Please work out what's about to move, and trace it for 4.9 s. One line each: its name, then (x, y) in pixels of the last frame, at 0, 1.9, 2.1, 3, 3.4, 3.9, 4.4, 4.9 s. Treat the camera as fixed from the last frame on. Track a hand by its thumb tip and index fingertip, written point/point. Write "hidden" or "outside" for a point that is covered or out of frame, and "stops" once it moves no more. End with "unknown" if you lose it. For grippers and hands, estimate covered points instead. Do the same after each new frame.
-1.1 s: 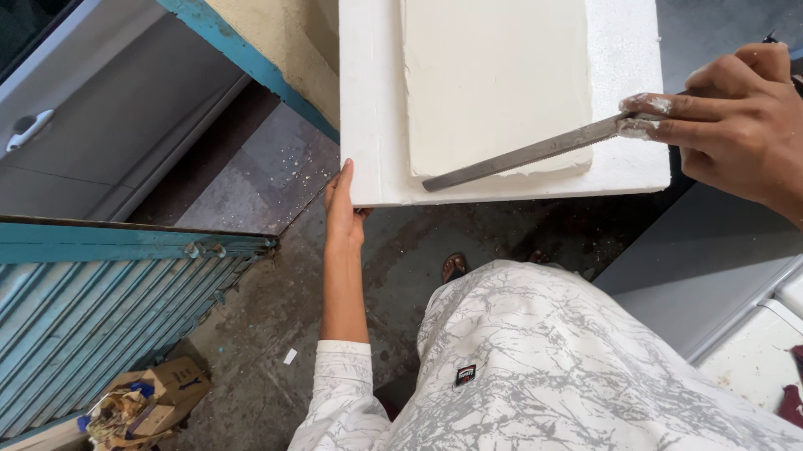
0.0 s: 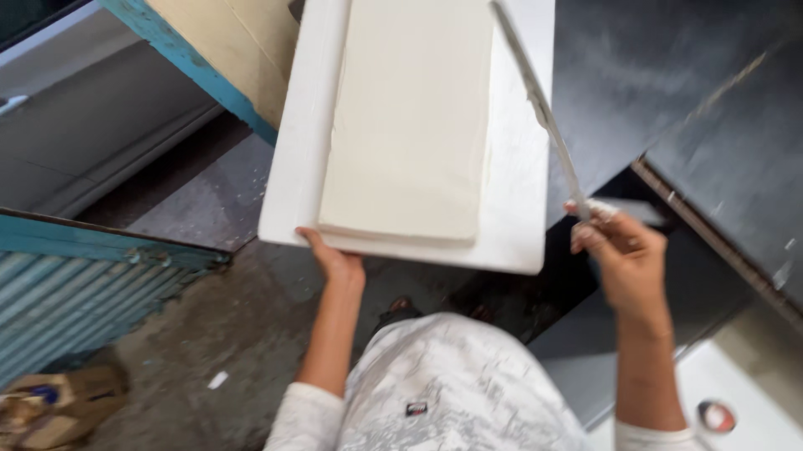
white frosted rectangular cake on foam board: (412, 106) (448, 147) (467, 114) (490, 108) (499, 106) (497, 99) (498, 84) (508, 75)
long knife with dark blue handle: (580, 207) (640, 199) (725, 289) (772, 325) (733, 212) (465, 71) (459, 86) (512, 135)
right hand: (582, 230)/(581, 212) (619, 223)/(632, 211) (677, 292)/(704, 289) (747, 330)/(770, 318) (693, 238)/(704, 231) (488, 88)/(466, 83) (466, 101)/(451, 95) (527, 147)/(510, 144)

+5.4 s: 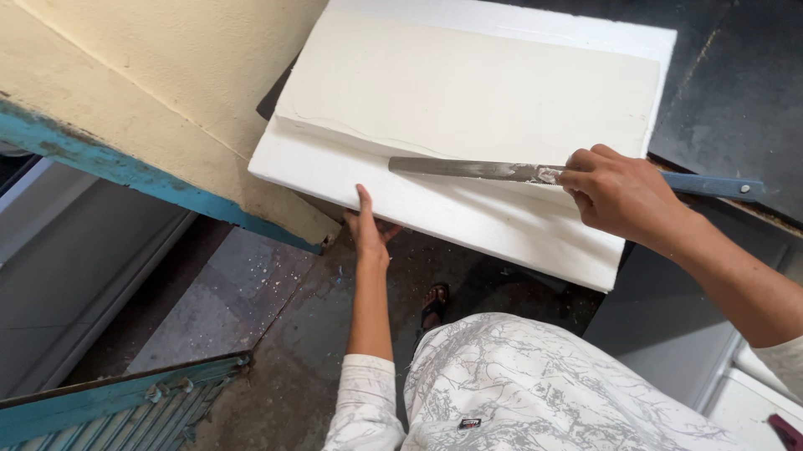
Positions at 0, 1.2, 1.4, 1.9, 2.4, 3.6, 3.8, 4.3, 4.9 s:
white frosted rectangular cake on foam board: (470, 100) (457, 110) (454, 107) (456, 101) (450, 108) (447, 110) (450, 111) (457, 109) (458, 102)
long knife with dark blue handle: (565, 177) (640, 219) (647, 222) (649, 244) (619, 219) (617, 216) (625, 227) (556, 188) (525, 181)
left hand: (360, 187)/(350, 201) (364, 184)/(353, 194) (362, 183)/(354, 192) (365, 184)/(359, 189) (369, 184)/(356, 190) (368, 183)/(354, 190) (370, 184)/(356, 188) (379, 186)/(361, 192) (449, 219)/(460, 253)
right hand: (577, 186)/(563, 184) (651, 236)/(643, 226) (662, 243)/(656, 229) (663, 257)/(645, 243) (629, 239)/(628, 226) (639, 226)/(638, 231) (643, 244)/(644, 234) (568, 218)/(575, 198) (527, 224)/(531, 171)

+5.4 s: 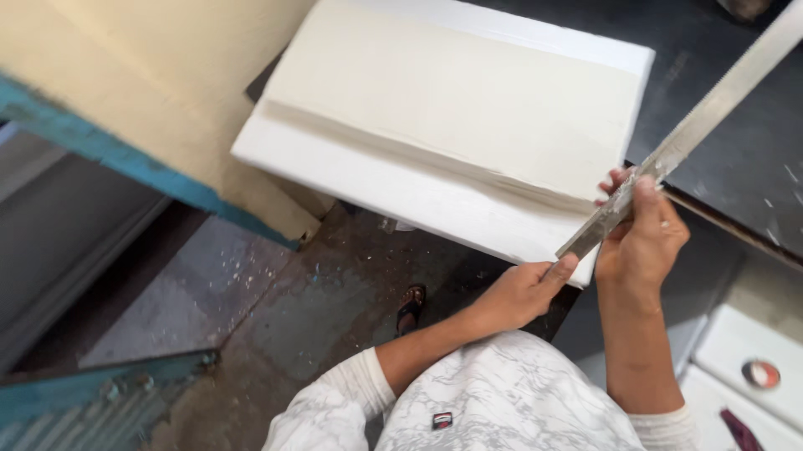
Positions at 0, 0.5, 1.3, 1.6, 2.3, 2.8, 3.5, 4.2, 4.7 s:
long knife with dark blue handle: (652, 173) outside outside outside (737, 260) (758, 293) (581, 209) (619, 219) (631, 242)
left hand: (570, 259)/(549, 299) (593, 330)/(571, 339) (669, 346)/(648, 331) (651, 318)/(635, 309) (546, 301)/(540, 289) (503, 261)/(495, 256) (451, 263)/(445, 257) (441, 256)/(435, 252) (457, 258)/(450, 251)
right hand: (650, 177)/(631, 173) outside outside outside (750, 277)/(740, 260) (765, 312)/(758, 292) (549, 217)/(548, 210) (612, 235)/(616, 227) (620, 257)/(618, 250)

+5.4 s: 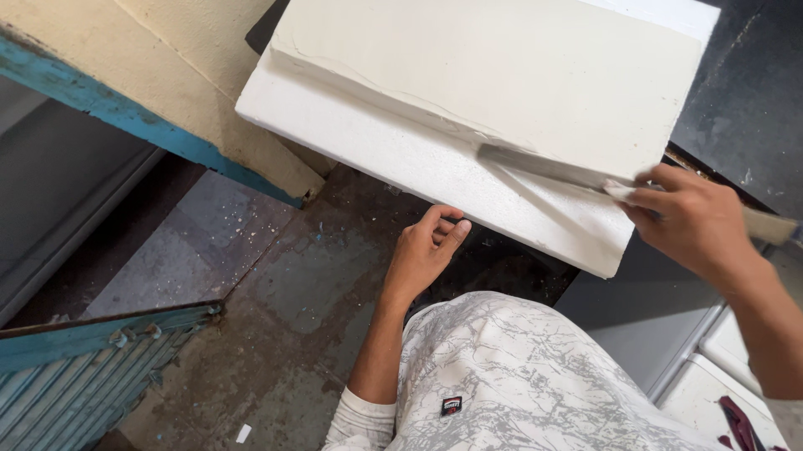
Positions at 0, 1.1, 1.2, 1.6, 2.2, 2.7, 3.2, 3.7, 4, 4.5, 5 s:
white frosted rectangular cake on foam board: (483, 75) (483, 75) (483, 75) (483, 75) (464, 44) (453, 33) (451, 14) (500, 76) (463, 39) (423, 80) (428, 75)
long knife with dark blue handle: (646, 197) (448, 96) (440, 89) (463, 114) (706, 174) (716, 233) (723, 221) outside outside (681, 116) (566, 104)
left hand: (468, 224)/(460, 218) (409, 223)/(404, 222) (397, 220)/(394, 219) (387, 199)/(386, 199) (487, 181)/(445, 188) (422, 159)/(414, 162) (491, 185)/(447, 179) (440, 207)/(428, 181) (357, 217)/(372, 190) (325, 198)/(343, 196) (330, 197)/(342, 192)
right hand: (630, 209)/(630, 203) (419, 103)/(399, 97) (414, 94)/(395, 90) (447, 126)/(438, 121) (687, 180)/(701, 152) (703, 239)/(713, 215) (714, 234)/(729, 210) outside outside (690, 141)/(682, 134) (555, 131)/(531, 137)

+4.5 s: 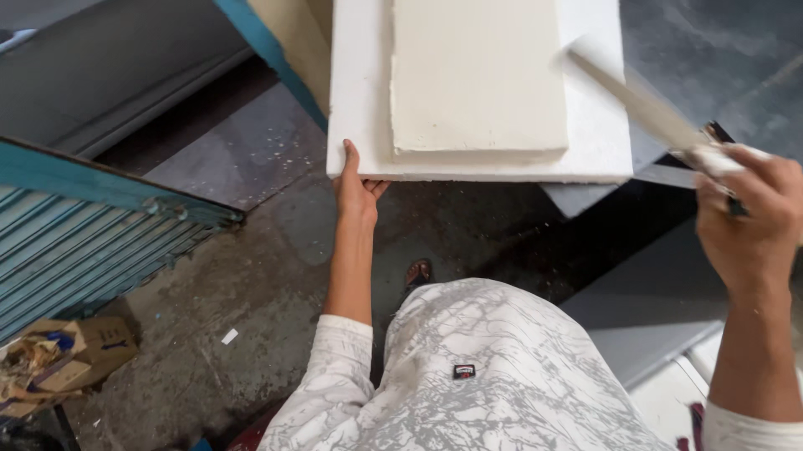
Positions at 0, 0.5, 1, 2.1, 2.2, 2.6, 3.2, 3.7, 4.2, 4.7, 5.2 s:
long knife with dark blue handle: (715, 160) (607, 116) (628, 121) (614, 161) (601, 155) (579, 146) (580, 138) (616, 145) (655, 150) (661, 157) (671, 180)
right hand: (716, 187)/(710, 178) (588, 140)/(562, 140) (600, 152)/(573, 145) (615, 179)/(599, 173) (607, 174)/(592, 168) (571, 165)/(541, 161) (565, 163)/(534, 156) (604, 168)/(568, 162) (633, 172)/(606, 163) (641, 172)/(618, 165) (666, 193)/(655, 183)

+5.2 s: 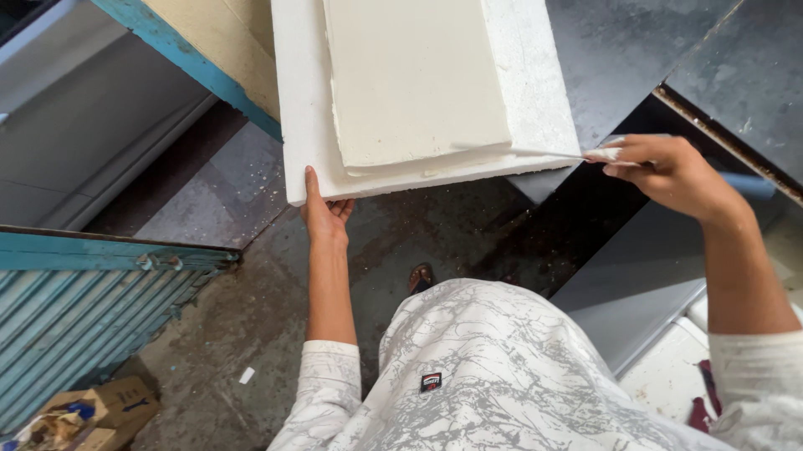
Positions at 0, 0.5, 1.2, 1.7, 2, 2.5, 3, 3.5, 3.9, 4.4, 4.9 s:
white frosted rectangular cake on foam board: (417, 60) (414, 62) (409, 64) (414, 71) (445, 63) (476, 62) (500, 60) (521, 79) (532, 99) (488, 33) (556, 26)
long knife with dark blue handle: (615, 158) (603, 133) (585, 141) (635, 193) (690, 258) (680, 281) (670, 272) (616, 306) (572, 336) (715, 322) outside
left hand: (307, 170)/(326, 176) (309, 169)/(322, 174) (306, 170)/(322, 175) (307, 170)/(325, 178) (366, 212)/(390, 205) (386, 185)/(365, 175) (431, 186)/(401, 178) (440, 186)/(412, 171) (436, 182)/(410, 169) (408, 176)/(377, 161) (738, 269)/(724, 238)
right hand: (614, 172)/(600, 163) (597, 155)/(578, 157) (575, 157)/(560, 157) (637, 205)/(624, 187) (675, 251)/(683, 228) (668, 269)/(679, 248) (664, 265)/(672, 247) (611, 314)/(606, 302) (566, 343)/(565, 326) (693, 320)/(721, 291) outside

